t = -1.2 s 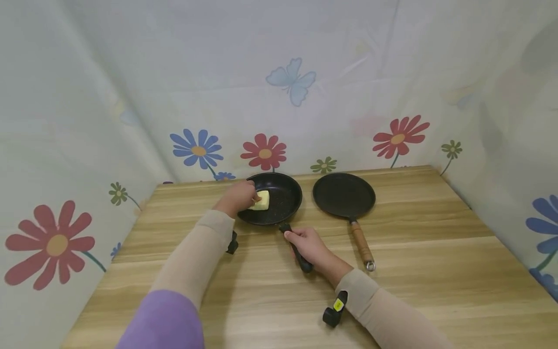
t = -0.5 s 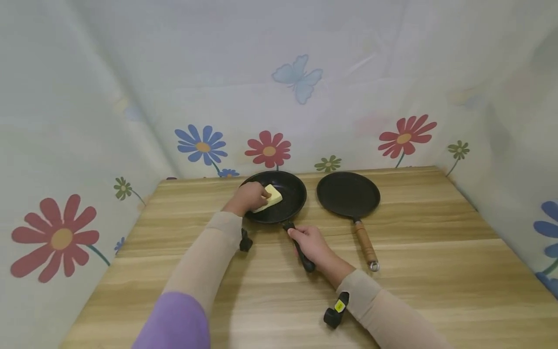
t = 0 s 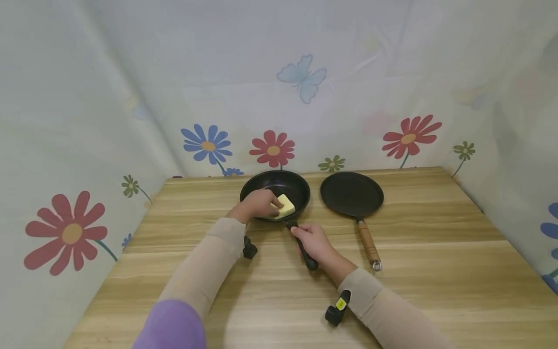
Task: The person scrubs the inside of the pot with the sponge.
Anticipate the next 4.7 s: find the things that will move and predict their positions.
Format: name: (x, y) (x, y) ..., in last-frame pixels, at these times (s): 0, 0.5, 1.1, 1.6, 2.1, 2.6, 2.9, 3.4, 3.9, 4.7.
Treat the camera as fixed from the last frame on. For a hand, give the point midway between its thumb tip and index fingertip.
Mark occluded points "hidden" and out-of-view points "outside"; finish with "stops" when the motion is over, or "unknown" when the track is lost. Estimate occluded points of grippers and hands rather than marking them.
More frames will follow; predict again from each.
black frying pan with black handle: (276, 197) (279, 196) (278, 198) (278, 197) (278, 196) (278, 197) (278, 196) (281, 195) (281, 194) (308, 173)
yellow sponge: (283, 207) (286, 201) (283, 191) (293, 203) (294, 202) (292, 193) (288, 191) (280, 201) (296, 201) (260, 169)
left hand: (276, 209) (279, 202) (276, 192) (286, 205) (287, 204) (285, 195) (280, 193) (273, 203) (288, 203) (254, 172)
right hand: (285, 230) (286, 231) (286, 233) (286, 232) (286, 232) (287, 232) (288, 231) (289, 227) (285, 232) (312, 212)

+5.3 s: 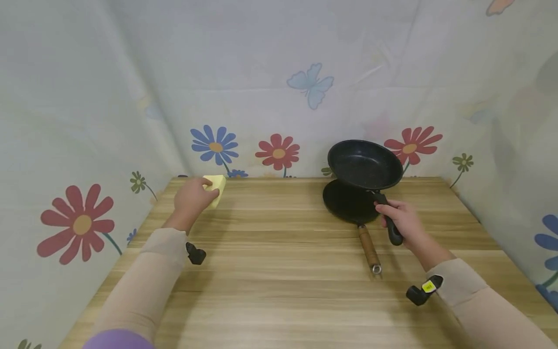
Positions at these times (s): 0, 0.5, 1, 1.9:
black frying pan with black handle: (365, 167) (407, 167) (429, 185) hidden
yellow sponge: (214, 188) (203, 199) (207, 205) hidden
left hand: (211, 187) (200, 197) (203, 202) unknown
right hand: (366, 205) (408, 209) (426, 223) unknown

